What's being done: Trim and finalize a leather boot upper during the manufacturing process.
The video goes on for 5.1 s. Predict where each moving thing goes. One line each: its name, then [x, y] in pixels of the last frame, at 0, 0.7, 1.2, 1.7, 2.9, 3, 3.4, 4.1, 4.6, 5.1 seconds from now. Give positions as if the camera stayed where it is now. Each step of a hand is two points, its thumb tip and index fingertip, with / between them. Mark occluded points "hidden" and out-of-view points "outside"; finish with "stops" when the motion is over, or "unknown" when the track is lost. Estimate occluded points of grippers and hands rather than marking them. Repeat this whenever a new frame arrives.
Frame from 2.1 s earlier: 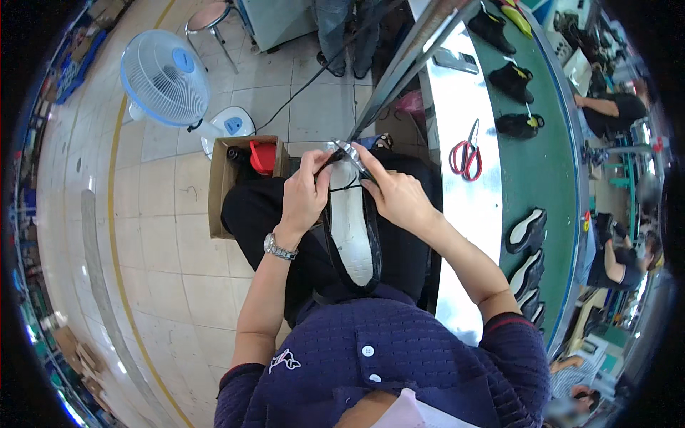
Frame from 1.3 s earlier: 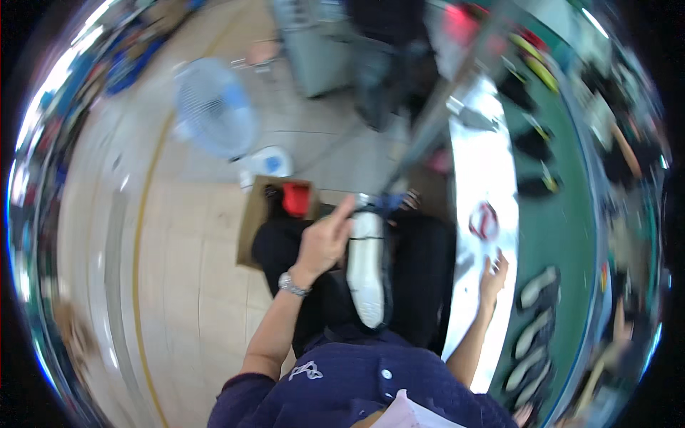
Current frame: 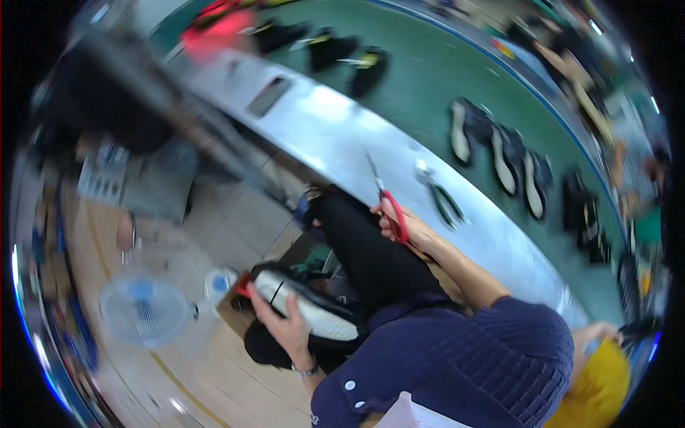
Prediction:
black leather boot with white insole: [308, 305] [285, 296] [298, 291] [300, 291] [298, 302] [287, 305] [306, 289] [306, 289] [300, 302] [303, 298]
red-handled scissors: [389, 205] [494, 236] [488, 237] [479, 239] [438, 241] [429, 244] [375, 282] [325, 306] [394, 193] [381, 181]
black zip tie: [277, 291] [259, 283] hidden hidden [276, 289] [264, 291] [277, 276] [279, 277] [257, 293] [191, 347]
left hand: [288, 296]/[252, 285] [239, 247]/[257, 261] [274, 220]/[281, 226] [275, 217]/[277, 207] [263, 303]/[261, 245] [247, 264]/[250, 248] [260, 278]/[240, 270] [293, 300]/[273, 293] [262, 297]/[257, 297] [194, 357]/[184, 355]
right hand: [384, 200]/[373, 214] [474, 236]/[485, 233] [466, 239]/[477, 231] [456, 243]/[467, 230] [413, 257]/[423, 248] [404, 259]/[412, 252] [385, 294]/[377, 293] [333, 305]/[357, 316] [390, 208]/[401, 190] [395, 183]/[396, 167]

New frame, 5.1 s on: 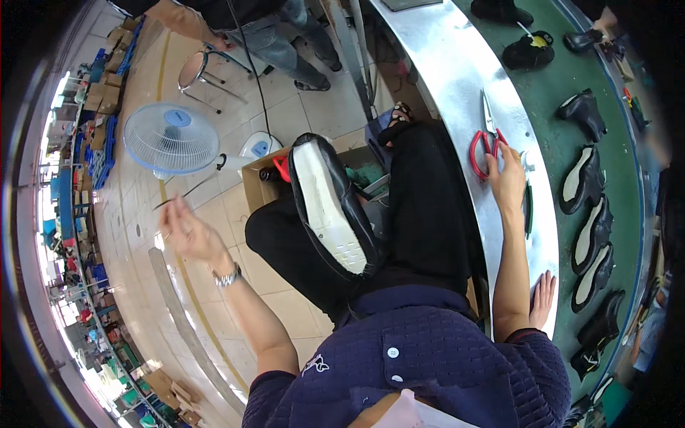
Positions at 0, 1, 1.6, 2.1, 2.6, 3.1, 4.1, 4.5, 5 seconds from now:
black leather boot with white insole: [332, 205] [362, 115] [374, 125] [379, 130] [381, 127] [373, 134] [380, 125] [373, 117] [368, 113]
red-handled scissors: [488, 141] [474, 121] stops
green-handled lasting pliers: [527, 198] [507, 178] [398, 114] [414, 118] [407, 73] [383, 81] [377, 108] [347, 105] [337, 111]
left hand: [181, 206]/[172, 199] [354, 85]/[347, 89] [382, 150]/[359, 105] [384, 153]/[368, 112] [387, 146]/[369, 107] [385, 146]/[365, 109] [361, 150]/[346, 110] [358, 141]/[341, 113] [339, 157]/[317, 120]
right hand: [491, 156]/[500, 143] [496, 168]/[507, 143] [406, 129]/[395, 93] [442, 137]/[414, 103] [404, 89]/[405, 52] [400, 107]/[377, 51] [398, 123]/[362, 76] [376, 120]/[333, 74] [363, 133]/[327, 86]

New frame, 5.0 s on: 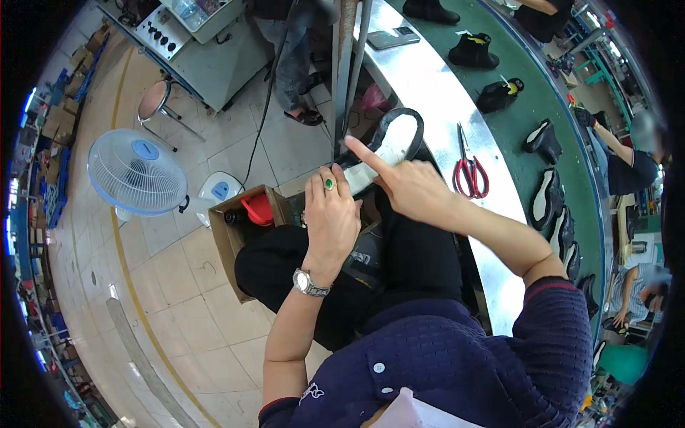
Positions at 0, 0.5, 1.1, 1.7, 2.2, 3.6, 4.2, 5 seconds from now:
black leather boot with white insole: [369, 160] [365, 180] [350, 234] [351, 236] [348, 241] [348, 232] [343, 230] [337, 235]
green-handled lasting pliers: [366, 163] [380, 131] [355, 249] [373, 259] [322, 196] [333, 255] [340, 273] [435, 125]
left hand: [354, 205]/[335, 169] [348, 211]/[332, 169] [320, 244]/[349, 231] [338, 229]/[337, 210] [339, 228]/[331, 208] [365, 274]/[343, 238] [371, 288]/[363, 267] [350, 246]/[330, 218]
right hand: [384, 183]/[355, 136] [386, 144]/[365, 93] [391, 258]/[354, 238] [391, 276]/[357, 244] [350, 195]/[300, 177] [363, 256]/[317, 240] [376, 263]/[326, 256] [439, 141]/[433, 118]

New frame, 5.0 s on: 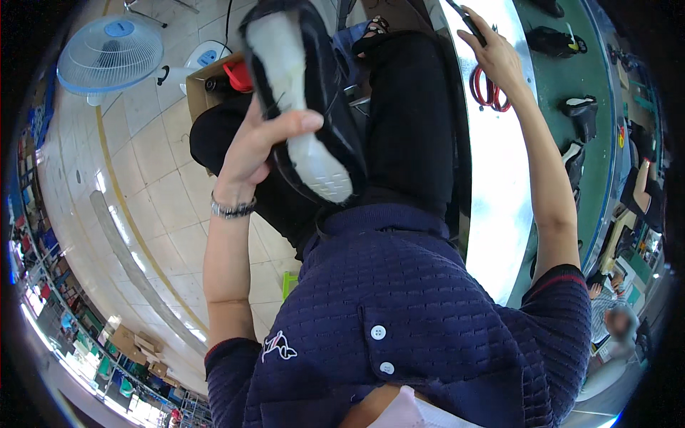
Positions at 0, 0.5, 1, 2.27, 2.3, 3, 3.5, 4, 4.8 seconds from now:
black leather boot with white insole: [303, 105] [323, 119] [359, 96] [358, 145] [357, 143] [331, 113] [562, 99] [567, 77] [561, 68]
black leather boot with white insole: [554, 43] [554, 43] [554, 43] [554, 43] [554, 43] [554, 43] [554, 43] [554, 43] [581, 36]
green-handled lasting pliers: [467, 19] [477, 32] stops
left hand: [315, 119]/[302, 84] [343, 175]/[278, 90] [367, 160]/[317, 61] [380, 124]/[349, 81] [378, 117]/[348, 78] [252, 45]/[305, 29] [317, 56]/[322, 47] [320, 69]/[322, 56] [368, 84]/[357, 47]
right hand: [466, 38]/[466, 12] [457, 61]/[458, 34] [394, 160]/[404, 87] [369, 182]/[368, 102] [367, 179]/[369, 99] [374, 190]/[384, 95] [546, 114]/[562, 116] [541, 64]/[562, 72] unknown

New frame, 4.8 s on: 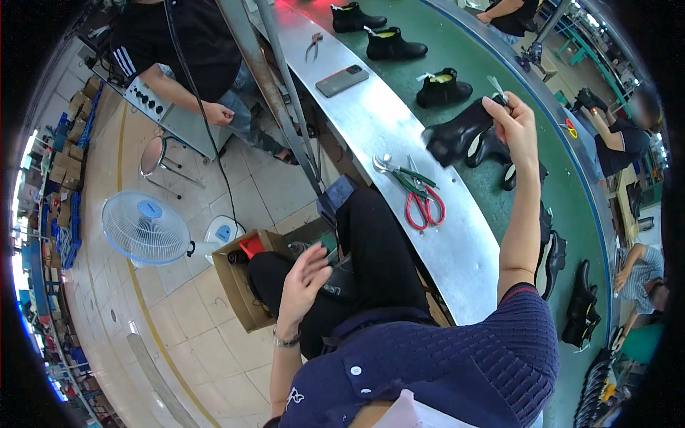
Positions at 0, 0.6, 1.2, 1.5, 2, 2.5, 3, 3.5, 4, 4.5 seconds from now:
black leather boot with white insole: [462, 133] [318, 261] [286, 290] [306, 281] [312, 277] [313, 276] [315, 273] [311, 273] stops
red-handled scissors: [422, 200] [422, 200] [422, 200] [422, 200] [422, 200] [422, 200] [422, 200] [422, 200] [422, 200] [396, 223]
green-handled lasting pliers: [402, 175] [402, 175] [396, 165] [397, 177] [315, 244] [309, 236] [261, 211] [289, 226] [390, 154] [383, 155]
black zip tie: hidden hidden [268, 275] [283, 253] [295, 249] [295, 251] [295, 249] [289, 251] stops
left hand: [330, 272]/[319, 244] [334, 305]/[305, 257] [280, 294]/[281, 284] [297, 269]/[296, 261] [282, 237]/[273, 226] [281, 226]/[282, 220] [280, 233]/[279, 221] [271, 243]/[269, 226] [282, 263]/[273, 248] [280, 251]/[277, 251]
right hand: [485, 100]/[497, 114] [298, 209]/[303, 222] [400, 174]/[404, 156] [394, 177]/[391, 172] [314, 249]/[307, 229] [320, 240]/[303, 220] [287, 228]/[263, 190] [313, 237]/[286, 210] [395, 163]/[406, 145] [401, 239]/[402, 230]

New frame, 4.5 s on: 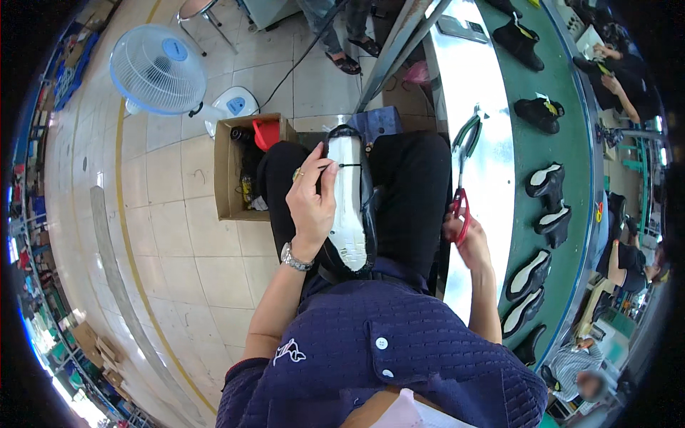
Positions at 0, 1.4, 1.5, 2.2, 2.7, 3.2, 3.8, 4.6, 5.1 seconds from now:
black leather boot with white insole: [348, 201] [339, 202] [339, 202] [391, 143] [380, 125] [385, 136] [381, 135] [380, 134] [391, 129]
red-handled scissors: [459, 203] [491, 213] [499, 209] stops
green-handled lasting pliers: [469, 131] [469, 131] [469, 131] [475, 166] [439, 153] [425, 145] [440, 110] [433, 106] [416, 125]
black zip tie: [347, 165] [210, 130] hidden hidden hidden hidden hidden hidden hidden
left hand: [333, 167]/[329, 164] [208, 145]/[194, 137] [216, 160]/[202, 149] [408, 139]/[408, 117] [393, 87]/[374, 91] [395, 163]/[401, 115] [394, 158]/[401, 124] [397, 156]/[398, 124] [381, 154]/[381, 107]
right hand: [450, 219]/[449, 208] [491, 198]/[501, 195] [481, 157]/[493, 153] [468, 161]/[468, 155] [434, 162]/[428, 126] [422, 167]/[425, 133] [435, 136]/[443, 99] [428, 138]/[434, 100] [419, 147]/[422, 110]

